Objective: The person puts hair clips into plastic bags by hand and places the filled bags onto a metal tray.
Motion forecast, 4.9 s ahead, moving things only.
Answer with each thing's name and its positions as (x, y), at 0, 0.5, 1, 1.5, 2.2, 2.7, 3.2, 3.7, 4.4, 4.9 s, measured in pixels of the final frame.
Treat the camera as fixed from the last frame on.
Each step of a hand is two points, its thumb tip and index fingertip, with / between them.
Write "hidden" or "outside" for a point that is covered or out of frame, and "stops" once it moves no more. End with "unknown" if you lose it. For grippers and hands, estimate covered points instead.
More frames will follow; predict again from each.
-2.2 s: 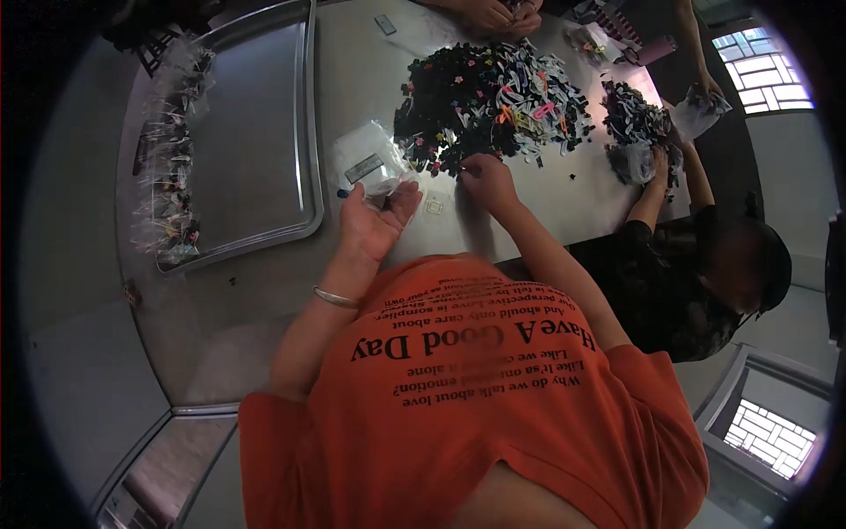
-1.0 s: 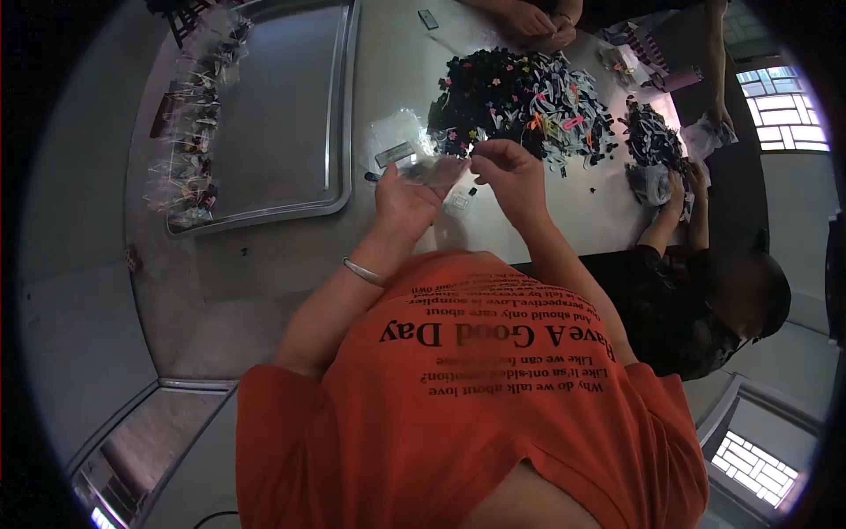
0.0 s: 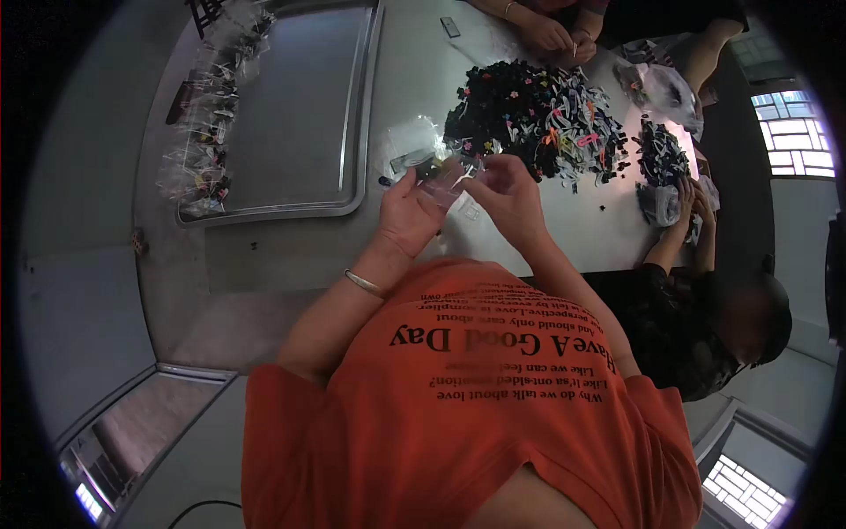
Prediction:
clear plastic bag: (447, 177) (427, 158) (349, 165) (201, 155) hidden hidden hidden hidden hidden hidden
clear plastic bag: hidden hidden hidden hidden hidden hidden hidden hidden (442, 172) (466, 142)
blue snap hair clip: (385, 181) (385, 181) (385, 181) (385, 181) (385, 181) (385, 181) (403, 188) (423, 195) hidden hidden
left hand: (409, 168)/(439, 159) (396, 163)/(410, 150) (344, 165)/(337, 161) (217, 134)/(213, 140) (378, 161)/(374, 150) (391, 160)/(390, 151) (384, 182)/(380, 180) (419, 199)/(420, 189) (428, 171)/(429, 152) (409, 165)/(413, 147)
right hand: (470, 182)/(483, 163) (450, 146)/(437, 124) (405, 140)/(394, 117) (461, 202)/(459, 189) (434, 185)/(433, 173) (438, 167)/(440, 168) (423, 190)/(424, 180) (429, 195)/(428, 186) (463, 180)/(472, 178) (479, 165)/(483, 166)

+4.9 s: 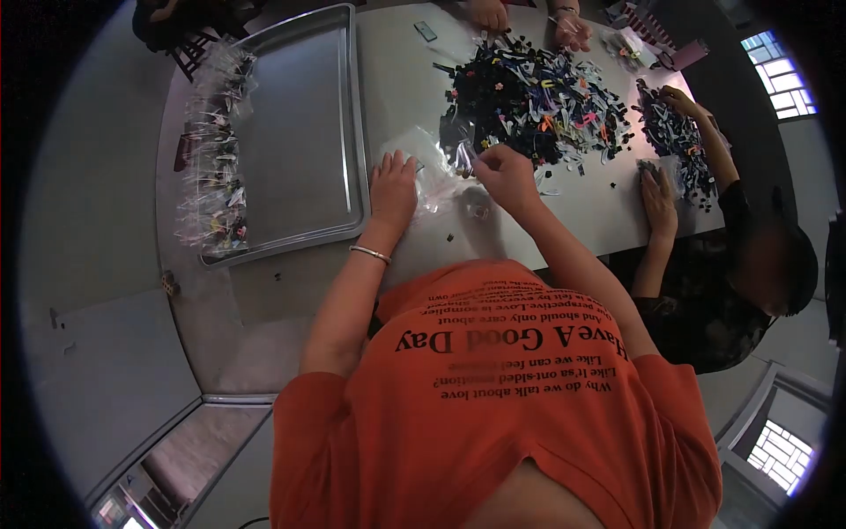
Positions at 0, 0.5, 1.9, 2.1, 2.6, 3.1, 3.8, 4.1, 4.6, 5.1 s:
clear plastic bag: (459, 145) (468, 139) (477, 213) (464, 195) (459, 204) (455, 202) (460, 203) (461, 204) (457, 205) (464, 204)
left hand: (410, 177)/(411, 159) (459, 157)/(463, 161) (477, 202)/(480, 205) (444, 166)/(464, 156) (428, 167)/(449, 162) (437, 169)/(449, 165) (443, 165)/(460, 168) (430, 163)/(451, 164) (423, 171)/(447, 172) (435, 174)/(462, 176)
right hand: (476, 167)/(481, 166) (491, 169)/(493, 156) (483, 172)/(487, 164) (477, 182)/(481, 172) (462, 187)/(473, 182) (463, 192)/(472, 188) (467, 194)/(472, 190) (474, 195)/(479, 185) (555, 202)/(553, 184) (548, 187)/(544, 183)

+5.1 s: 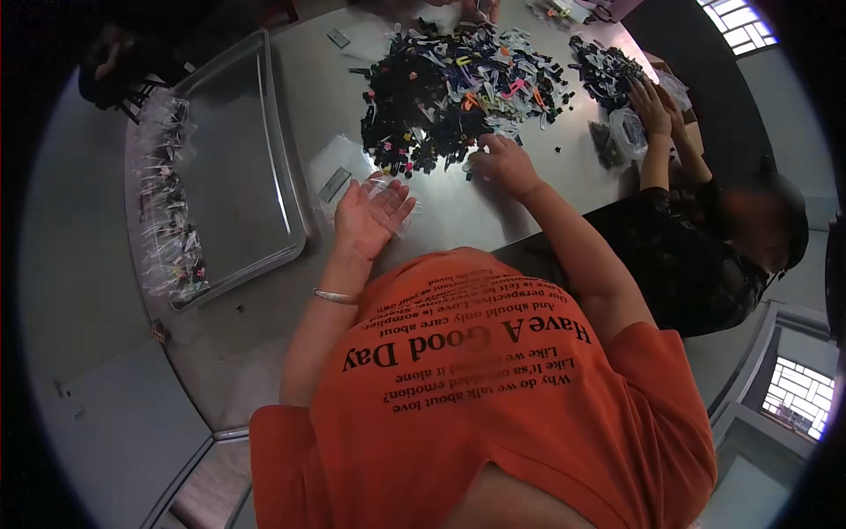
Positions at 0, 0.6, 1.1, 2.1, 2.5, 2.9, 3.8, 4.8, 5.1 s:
clear plastic bag: (390, 204) (385, 195) (387, 197) (391, 197) (393, 198) (395, 187) (367, 195) stops
pale gray snap hair clip: (472, 161) (396, 197) (375, 193) hidden hidden hidden hidden hidden hidden
pale gray snap hair clip: hidden hidden hidden (517, 136) (512, 139) (454, 159) (363, 195) hidden hidden
left hand: (354, 181)/(382, 176) (347, 179)/(377, 171) (345, 187)/(375, 177) (355, 181)/(384, 171) (356, 178)/(386, 169) (355, 173)/(384, 166) (333, 187)/(362, 169) (338, 192)/(371, 177) (336, 191)/(367, 174)
right hand: (481, 166)/(475, 162) (424, 202)/(418, 194) (481, 170)/(478, 160) (511, 147)/(517, 123) (512, 144)/(519, 137) (463, 162)/(465, 159) (464, 171)/(466, 158) (428, 165)/(420, 155) (430, 155)/(426, 144)

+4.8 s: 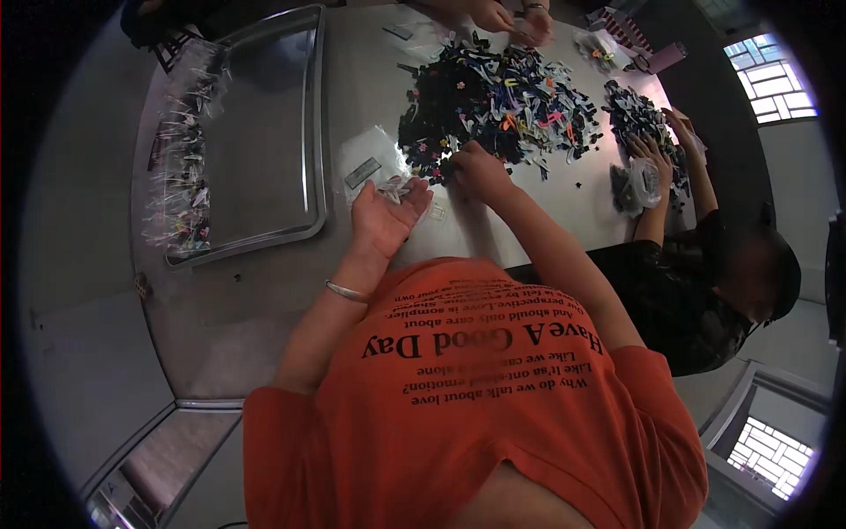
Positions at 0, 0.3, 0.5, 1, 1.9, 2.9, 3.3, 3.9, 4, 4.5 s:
clear plastic bag: (403, 193) (399, 191) (399, 187) (398, 185) (398, 195) (395, 182) (379, 164) (329, 183) (334, 184) (179, 220)
small black flower hair clip: hidden (457, 161) (449, 156) (403, 179) hidden hidden hidden hidden hidden hidden
left hand: (369, 181)/(405, 173) (366, 179)/(400, 170) (365, 177)/(401, 169) (371, 172)/(409, 160) (367, 183)/(396, 172) (364, 174)/(392, 160) (349, 177)/(367, 169) (342, 186)/(338, 167) (327, 185)/(322, 181) (197, 221)/(195, 227)
right hand: (458, 174)/(452, 163) (462, 165)/(461, 154) (459, 161)/(456, 154) (412, 194)/(408, 172) (472, 203)/(470, 189) (415, 181)/(416, 171) (390, 135)/(378, 123) (321, 151)/(307, 143) (321, 147)/(304, 137) (437, 182)/(434, 171)

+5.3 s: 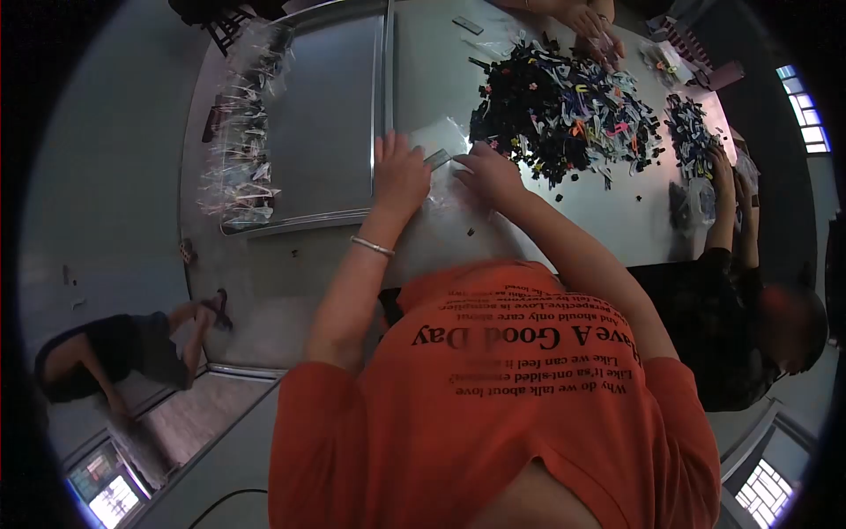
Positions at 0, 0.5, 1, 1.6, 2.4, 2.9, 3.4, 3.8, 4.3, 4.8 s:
clear plastic bag: hidden (451, 174) (498, 147) (501, 152) (491, 185) (488, 184) (494, 202) (487, 202) (490, 198) (495, 196)
left hand: (428, 165)/(420, 153) (434, 166)/(421, 154) (457, 170)/(445, 150) (466, 151)/(475, 161) (478, 157)/(496, 170) (473, 163)/(492, 152) (477, 163)/(497, 167) (457, 164)/(473, 170) (459, 160)/(476, 166) (467, 158)/(483, 164)
right hand: (460, 173)/(459, 161) (471, 168)/(473, 169) (524, 155)/(525, 149) (528, 160)/(503, 168) (512, 177)/(511, 157) (500, 180)/(504, 170) (504, 194)/(505, 180) (599, 188)/(608, 178) (610, 172)/(612, 168) (594, 171)/(599, 166)

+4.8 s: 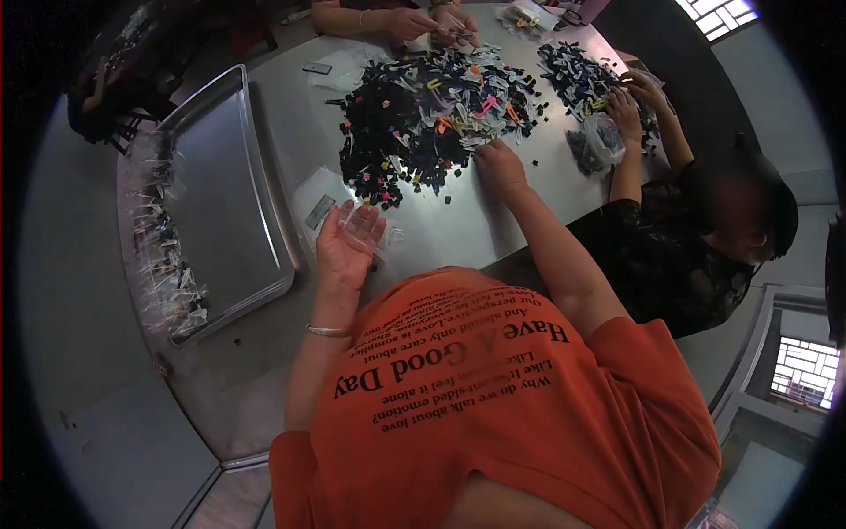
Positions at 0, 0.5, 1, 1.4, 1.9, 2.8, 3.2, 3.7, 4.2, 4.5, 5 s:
clear plastic bag: (371, 230) (366, 223) (360, 216) (360, 225) (363, 235) (354, 235) (349, 235) (346, 231) (340, 229) (342, 225) (328, 225)
gray-blue snap hair clip: (478, 148) (468, 155) (391, 238) (368, 231) (351, 234) (338, 233) (334, 234) hidden hidden hidden hidden
small black flower hair clip: hidden hidden hidden hidden hidden (391, 187) (384, 190) (354, 242) hidden hidden hidden
left hand: (332, 207)/(350, 205) (326, 201)/(353, 199) (310, 205)/(347, 193) (311, 209)/(346, 192) (323, 230)/(357, 214) (316, 231)/(347, 217) (313, 233)/(344, 218) (316, 227)/(348, 211) (310, 232)/(339, 210) (309, 222)/(328, 203) (319, 242)/(315, 222)
right hand: (475, 157)/(479, 150) (473, 162)/(471, 165) (399, 240)/(404, 240) (373, 232)/(381, 234) (425, 202)/(427, 191) (389, 198)/(393, 182) (390, 195)/(398, 187) (362, 241)/(358, 235) (360, 214)/(358, 201) (366, 222)/(366, 196) (345, 196)/(332, 179)

